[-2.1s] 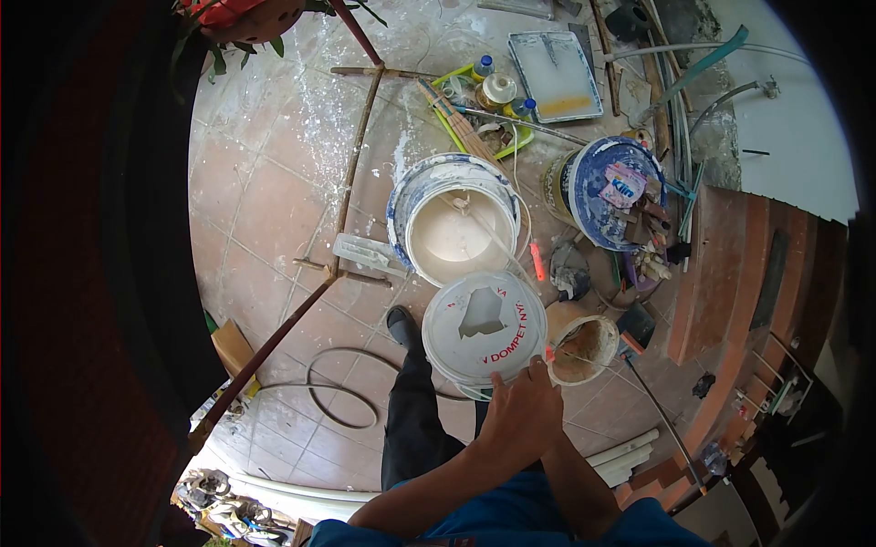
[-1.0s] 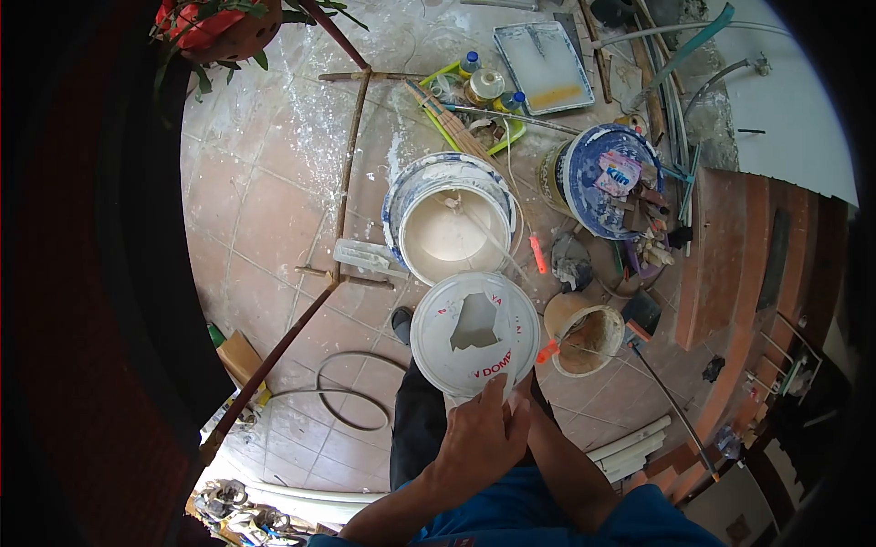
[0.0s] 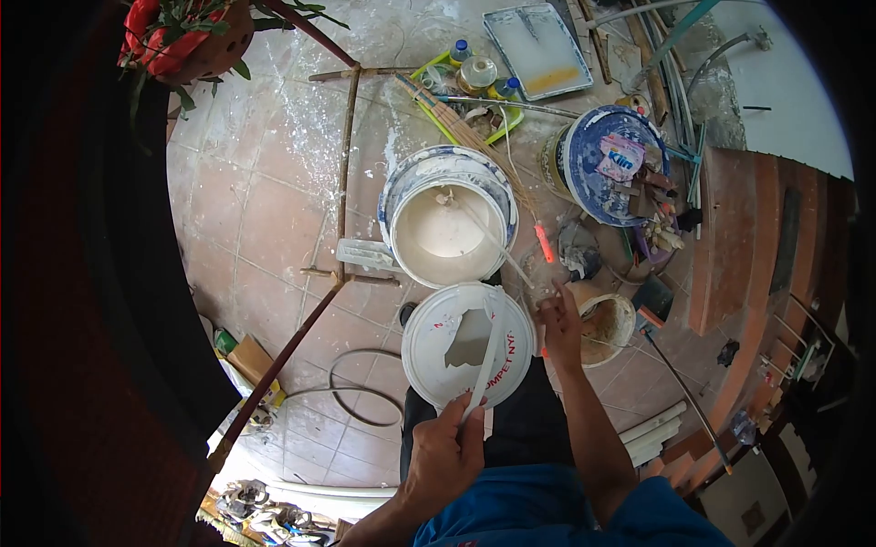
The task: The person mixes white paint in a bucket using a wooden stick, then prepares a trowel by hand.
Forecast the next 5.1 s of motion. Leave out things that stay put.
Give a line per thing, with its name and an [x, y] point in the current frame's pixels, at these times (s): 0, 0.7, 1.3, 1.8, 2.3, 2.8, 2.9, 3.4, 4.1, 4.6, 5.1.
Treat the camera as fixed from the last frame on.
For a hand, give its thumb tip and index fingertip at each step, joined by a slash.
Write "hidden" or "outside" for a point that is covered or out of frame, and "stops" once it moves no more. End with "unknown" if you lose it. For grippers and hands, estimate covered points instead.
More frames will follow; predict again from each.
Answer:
paint-coated wooden stirring stick: [491, 239] [525, 234] [535, 245] [489, 250] [479, 201] [421, 168] [429, 183] [529, 237] [590, 265] [595, 266] [530, 246]
left hand: [479, 411]/[481, 399] [474, 402]/[477, 390] [470, 400]/[473, 392] [469, 397]/[473, 388] [466, 398]/[472, 389] [465, 397]/[468, 387] [463, 399]/[467, 389] [462, 396]/[465, 388] [467, 390]/[470, 385] stops
right hand: [548, 303]/[552, 283] [541, 251]/[539, 235] [559, 264]/[562, 254] [508, 252]/[498, 251] [479, 168]/[492, 174] [452, 188]/[450, 171] [448, 197]/[449, 182] [550, 238]/[547, 221] [647, 257]/[654, 252] [680, 248]/[683, 251] [559, 253]/[558, 240]

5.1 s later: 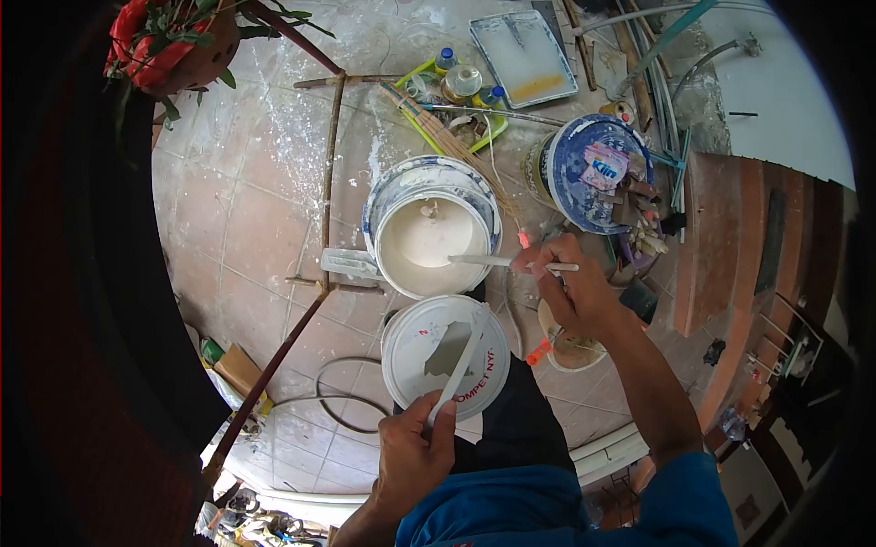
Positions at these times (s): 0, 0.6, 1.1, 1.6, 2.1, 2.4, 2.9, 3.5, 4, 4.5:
paint-coated wooden stirring stick: [513, 263] [557, 277] [609, 290] [580, 282] [579, 263] [596, 274] [562, 282] [572, 271] [608, 280] [599, 283]
right hand: [542, 270]/[541, 258] [616, 284]/[621, 277] [696, 274]/[699, 271] [650, 261]/[658, 256] [676, 247]/[678, 248] [685, 261]/[685, 260] [644, 267]/[645, 270] [665, 268]/[666, 268] [704, 257]/[705, 255] [680, 262]/[689, 258]

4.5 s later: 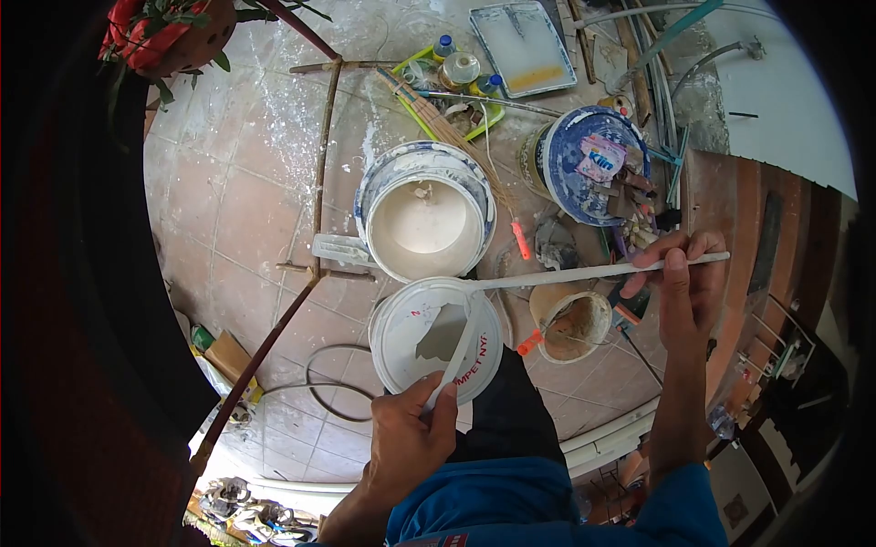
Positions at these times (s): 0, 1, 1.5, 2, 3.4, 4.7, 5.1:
small white lidded pail with red lettering: [437, 342] [443, 339] [444, 341] [440, 344] [430, 345] [374, 379] [333, 400]
paint-coated wooden stirring stick: [595, 271] [576, 269] [528, 255] [533, 242] [536, 269] [478, 237] [418, 257]
left hand: [452, 391]/[453, 377] [463, 392]/[462, 376] [458, 389]/[460, 374] [453, 396]/[455, 383] [440, 411]/[444, 399] [374, 448]/[377, 438] [334, 445]/[336, 437]
right hand: [679, 252]/[688, 248] [651, 257]/[661, 252] [636, 238]/[634, 238] [579, 251]/[581, 244] [612, 247]/[620, 245] [500, 261]/[506, 243] [423, 289]/[422, 279]

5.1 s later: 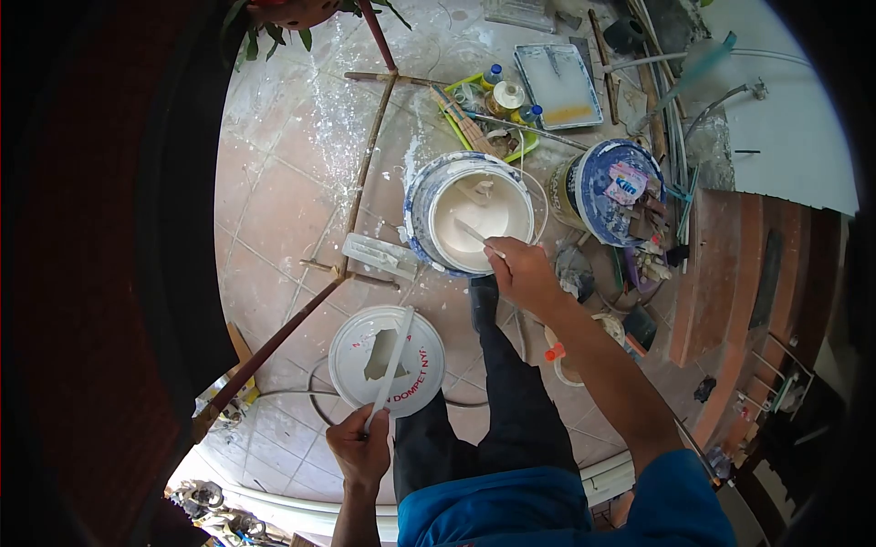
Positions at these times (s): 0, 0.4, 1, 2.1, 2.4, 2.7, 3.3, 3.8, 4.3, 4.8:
small white lidded pail with red lettering: [387, 361] [377, 357] [373, 304] [362, 299] [365, 271] [371, 241] [393, 275] [455, 295] [509, 276] [507, 278]
paint-coated wooden stirring stick: [480, 238] [492, 250] [523, 239] stops
rectangular plastering trowel: [381, 256] [381, 256] [381, 256] [414, 268] [440, 300] [437, 307] [450, 330] [519, 328] [552, 322] [545, 309]
left hand: [381, 412]/[384, 404] [367, 403]/[370, 394] [368, 339]/[374, 344] [357, 325]/[361, 328] [356, 287]/[361, 297] [362, 256]/[366, 264] [387, 285]/[390, 293] [454, 308]/[455, 318] [509, 293]/[505, 296] [500, 326]/[502, 309]
right hand: [495, 254]/[494, 246] [509, 263]/[510, 252] [488, 334]/[489, 334] [425, 293]/[427, 289] [441, 319]/[446, 314] [437, 327]/[444, 319] [452, 333]/[460, 331] [512, 338]/[519, 337] [540, 339]/[548, 336] [527, 333]/[537, 329]

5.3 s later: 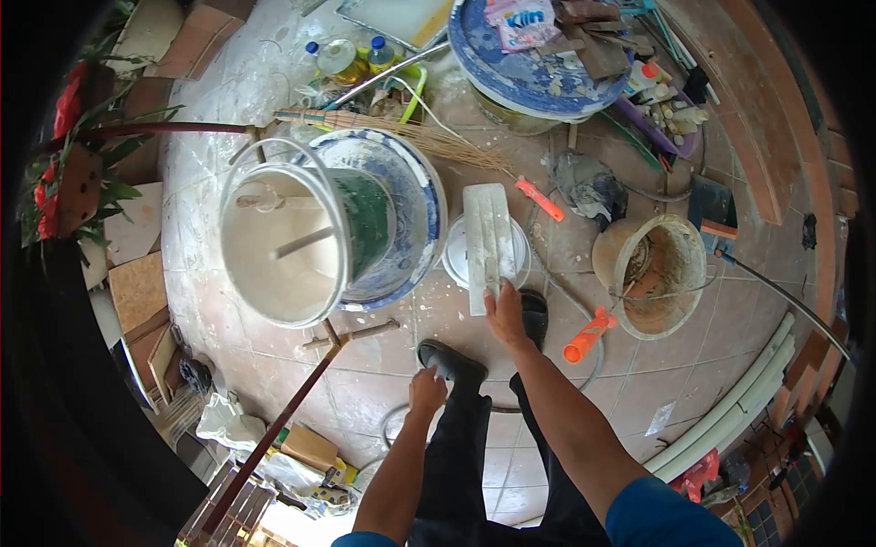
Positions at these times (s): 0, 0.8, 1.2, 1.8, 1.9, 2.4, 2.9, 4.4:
left hand: [440, 377]/[436, 366] [465, 472]/[449, 470] [475, 502]/[459, 496] [417, 491]/[400, 485] [412, 490]/[393, 488] [414, 492]/[400, 486] [407, 501]/[393, 501] [478, 513]/[466, 507]
right hand: [486, 294]/[503, 277] [652, 459]/[655, 459] [643, 492]/[643, 481] [615, 519]/[615, 506] [608, 526]/[609, 513] [593, 538]/[598, 526] [605, 530]/[609, 517] [667, 484]/[666, 474]

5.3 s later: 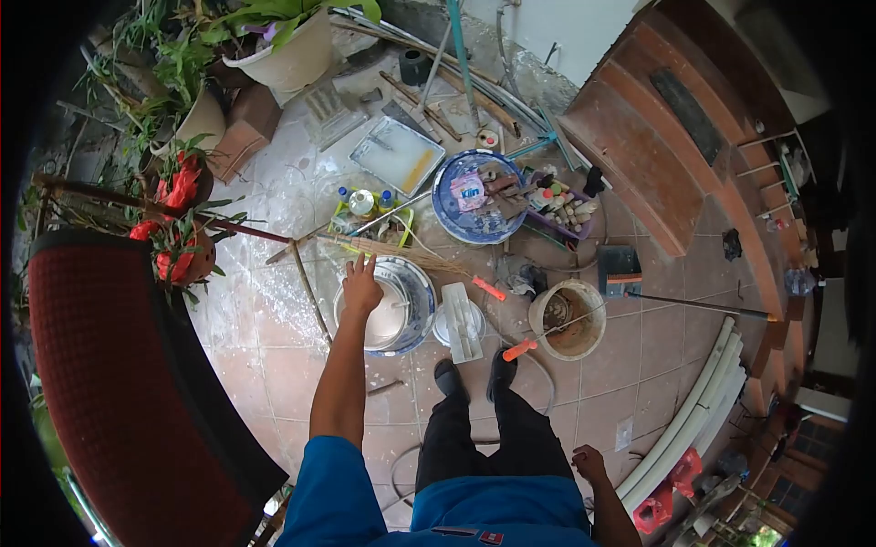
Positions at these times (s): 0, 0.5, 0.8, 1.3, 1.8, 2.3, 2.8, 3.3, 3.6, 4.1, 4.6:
paint-coated wooden stirring stick: [381, 311] [382, 314] [387, 326] [387, 343] [443, 356] [448, 338] [391, 302] [387, 287] stops
open green-labelled bucket of white paint: [379, 309] [376, 316] [381, 321] [384, 354] [446, 404] [466, 391] [404, 333] [388, 316] stops
left hand: [369, 282]/[371, 256] [357, 310]/[352, 306] [362, 329]/[351, 329] [366, 365]/[366, 370] [418, 415]/[419, 437] [432, 413]/[442, 428] [396, 341]/[401, 351] [348, 334]/[352, 341] [354, 350]/[353, 348] [375, 348]/[377, 350] [379, 349]/[391, 349]
right hand: [575, 457]/[574, 454] [572, 468]/[572, 464] [575, 470]/[575, 466] [579, 465]/[578, 461] [583, 423]/[581, 423] [571, 415]/[568, 414] [579, 426]/[578, 424] [568, 427]/[569, 425] [556, 414]/[558, 407] [543, 117]/[561, 85] [562, 439]/[569, 434]

